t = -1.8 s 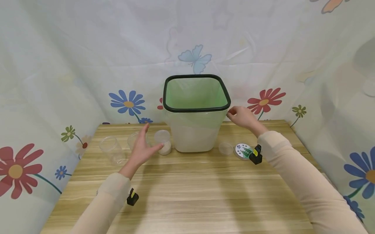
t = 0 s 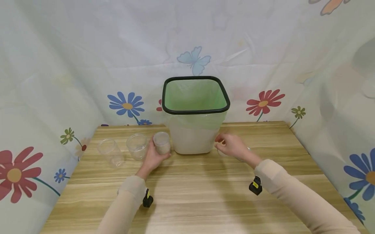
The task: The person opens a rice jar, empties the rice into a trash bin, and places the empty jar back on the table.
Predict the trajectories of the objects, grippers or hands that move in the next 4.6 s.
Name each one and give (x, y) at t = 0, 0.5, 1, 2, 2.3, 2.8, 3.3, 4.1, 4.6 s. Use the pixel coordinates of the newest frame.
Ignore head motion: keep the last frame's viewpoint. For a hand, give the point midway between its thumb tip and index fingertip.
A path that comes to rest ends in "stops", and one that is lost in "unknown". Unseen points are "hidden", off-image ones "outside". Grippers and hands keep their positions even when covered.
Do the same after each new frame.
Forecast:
clear plastic rice jar: (162, 145) (162, 145) (163, 145) (163, 148) (163, 149) (168, 153) (173, 153) (181, 152) (184, 151)
clear screw-top jar lid: (161, 138) (161, 138) (161, 138) (162, 141) (162, 142) (170, 145) (178, 145) (189, 144) (192, 143)
left hand: (165, 144) (166, 145) (166, 145) (167, 150) (167, 152) (171, 154) (176, 154) (183, 153) (185, 152)
right hand: (218, 143) (210, 148) (206, 151) (200, 148) (198, 148) (193, 145) (190, 142) stops

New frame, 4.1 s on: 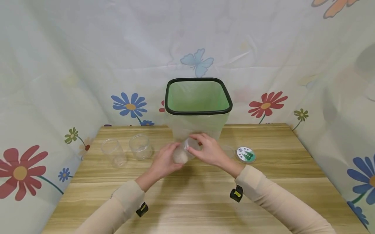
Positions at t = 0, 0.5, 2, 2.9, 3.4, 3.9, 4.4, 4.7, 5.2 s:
clear screw-top jar lid: (191, 145) (194, 144) (197, 144) stops
right hand: (192, 142) (194, 142) (197, 143) (197, 147) (198, 144) (199, 145) (199, 147) (199, 147) (198, 143)

